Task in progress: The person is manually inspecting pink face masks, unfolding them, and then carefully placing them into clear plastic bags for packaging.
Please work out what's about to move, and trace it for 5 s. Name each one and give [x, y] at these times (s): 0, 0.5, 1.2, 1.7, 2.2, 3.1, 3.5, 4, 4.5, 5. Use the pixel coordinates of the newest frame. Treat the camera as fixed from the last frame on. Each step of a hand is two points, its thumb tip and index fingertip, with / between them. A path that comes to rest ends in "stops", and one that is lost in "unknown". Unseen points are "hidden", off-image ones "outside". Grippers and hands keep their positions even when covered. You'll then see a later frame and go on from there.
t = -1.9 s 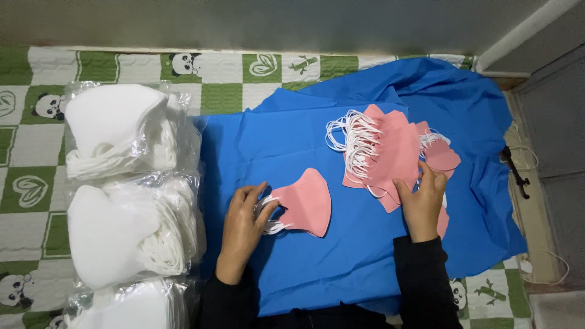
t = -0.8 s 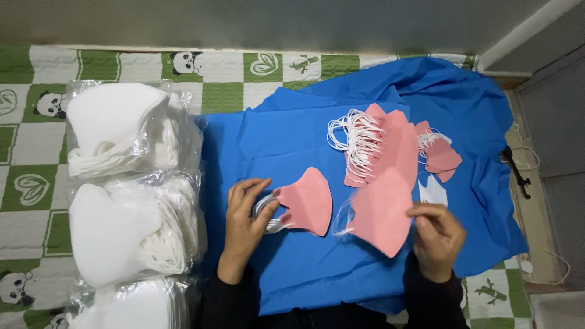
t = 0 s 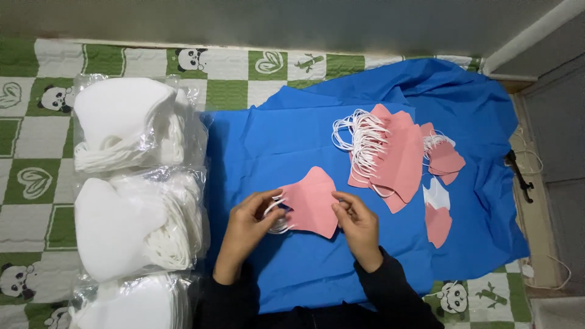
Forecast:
pink face mask: [399, 159] [399, 159] [399, 159] [399, 159] [398, 159] [341, 249] [313, 218] [309, 198] stops
left hand: [285, 217]/[282, 195] [279, 210]/[275, 184] [281, 212]/[274, 185] [281, 211]/[272, 184] [280, 212]/[271, 185] [284, 219]/[289, 189] [287, 219]/[289, 197] [278, 205]/[280, 191] [280, 206]/[278, 192] [278, 208]/[275, 186]
right hand: [335, 205]/[333, 194] [331, 205]/[329, 188] [382, 185]/[383, 176] [399, 180]/[422, 165] [398, 181]/[418, 173] [343, 251]/[348, 249] [349, 218]/[334, 210] [331, 204]/[332, 185] [328, 207]/[325, 188] [369, 188]/[371, 183]

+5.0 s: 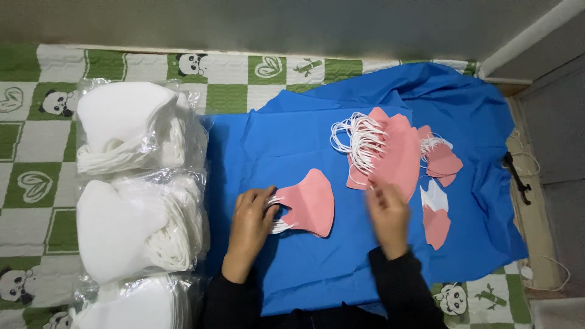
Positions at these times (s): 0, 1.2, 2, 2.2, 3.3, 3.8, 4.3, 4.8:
pink face mask: [397, 158] [390, 207] [315, 210] [312, 204] stops
left hand: [277, 210]/[274, 189] [285, 206]/[275, 182] [282, 213]/[284, 201] [280, 213]/[278, 196] [270, 210]/[276, 190] stops
right hand: [367, 190]/[369, 184] [400, 198]/[400, 203] [343, 210]/[335, 197] [339, 201]/[341, 179] [335, 202]/[336, 182] [401, 179]/[423, 163] [398, 181]/[419, 163] [415, 187]/[413, 180]

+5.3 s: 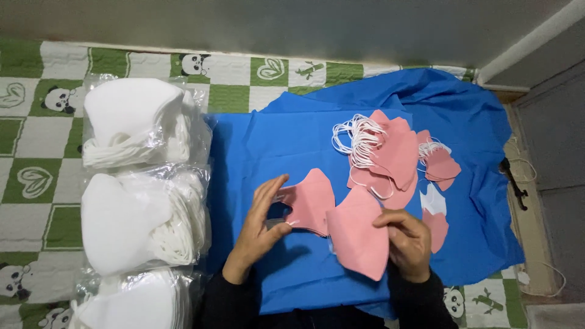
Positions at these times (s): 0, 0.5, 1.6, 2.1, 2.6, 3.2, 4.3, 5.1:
pink face mask: [358, 233] [320, 211] [307, 202] [308, 203] [308, 203] [308, 203] hidden hidden
pink face mask: [396, 153] [396, 153] [396, 153] [396, 153] [394, 153] [396, 152] [314, 203] [307, 202]
left hand: [293, 230]/[288, 179] [291, 222]/[291, 191] [275, 206]/[283, 191] [279, 209]/[272, 183] [281, 209]/[272, 185] [286, 207]/[275, 180] [292, 215]/[284, 188] [274, 205]/[278, 199]
right hand: [388, 235]/[378, 224] [344, 220]/[343, 204] [325, 204]/[322, 189] [404, 178]/[414, 167] [394, 171]/[420, 153] [422, 180]/[422, 170] [338, 204]/[338, 189] [329, 207]/[329, 189]

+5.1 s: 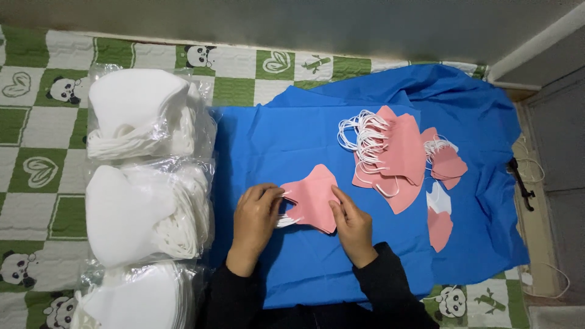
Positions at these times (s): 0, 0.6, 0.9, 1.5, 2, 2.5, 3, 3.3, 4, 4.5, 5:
pink face mask: [403, 150] [403, 150] [402, 150] [406, 159] [382, 223] [326, 205] [321, 200] [314, 199] stops
left hand: [279, 200]/[283, 194] [282, 204]/[277, 172] [284, 199]/[273, 174] [282, 198]/[275, 174] [306, 222]/[300, 180] [293, 208]/[292, 185] [288, 204]/[289, 187] [280, 202]/[284, 187] [274, 204]/[284, 186] [284, 205]/[277, 182] [284, 205]/[277, 181]
right hand: [334, 203]/[335, 185] [385, 186]/[389, 173] [412, 171]/[429, 158] [430, 174]/[431, 163] [399, 203]/[401, 202] [346, 206]/[349, 185] [344, 200]/[341, 185] [333, 200]/[332, 181] [329, 198]/[329, 178] [416, 168]/[429, 155] [402, 164]/[427, 147]

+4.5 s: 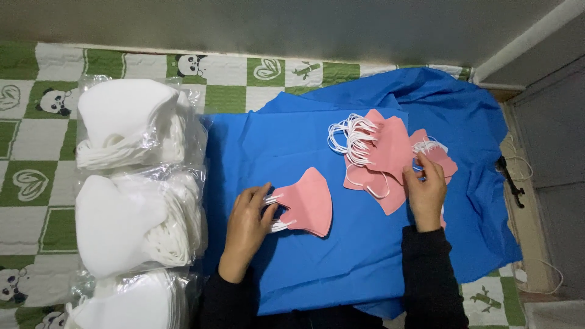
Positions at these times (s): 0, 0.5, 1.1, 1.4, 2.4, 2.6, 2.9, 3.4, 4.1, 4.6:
pink face mask: [390, 149] [392, 148] [391, 151] [392, 169] [311, 201] stops
left hand: [276, 208]/[269, 185] [277, 208]/[270, 184] [270, 211]/[265, 173] [276, 205]/[271, 174] [274, 204]/[276, 189] [273, 202]/[274, 187] [272, 211]/[273, 189] [262, 210]/[276, 189] [271, 209]/[270, 184] [271, 211]/[271, 185]
right hand: [407, 167]/[419, 154] [393, 163]/[418, 146] [401, 166]/[410, 155] [415, 184]/[400, 173] [336, 199]/[338, 176] [334, 198]/[335, 176] [330, 198]/[329, 177] [326, 199]/[322, 182] [397, 164]/[422, 146] [393, 166]/[418, 146]

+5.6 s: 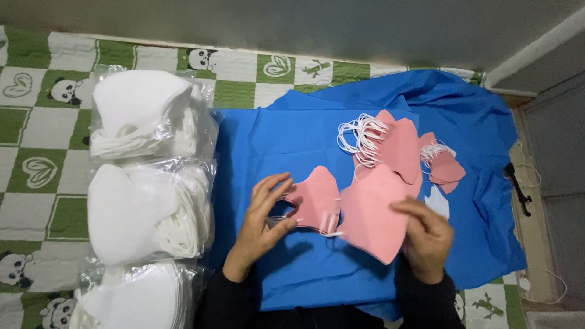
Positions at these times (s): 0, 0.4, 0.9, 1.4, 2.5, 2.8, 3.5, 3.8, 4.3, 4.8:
pink face mask: [375, 213] [323, 210] [316, 201] [312, 201] [313, 200] [313, 200] [313, 200] hidden hidden hidden
pink face mask: [399, 147] [399, 147] [399, 147] [399, 147] [396, 149] [394, 154] [358, 215] [324, 215] [315, 202] [314, 201]
left hand: [299, 223]/[295, 182] [290, 214]/[292, 190] [279, 203]/[281, 189] [272, 204]/[283, 192] [279, 204]/[276, 179] [279, 204]/[276, 180] [298, 215]/[291, 180] [290, 232]/[295, 193] [279, 200]/[282, 190] [291, 207]/[281, 184]
right hand: [402, 221]/[395, 207] [351, 217]/[347, 205] [339, 202]/[334, 185] [333, 204]/[326, 191] [399, 168]/[421, 151] [410, 167]/[418, 153] [384, 227]/[377, 213] [352, 229]/[353, 214] [338, 203]/[336, 184] [332, 202]/[343, 179]

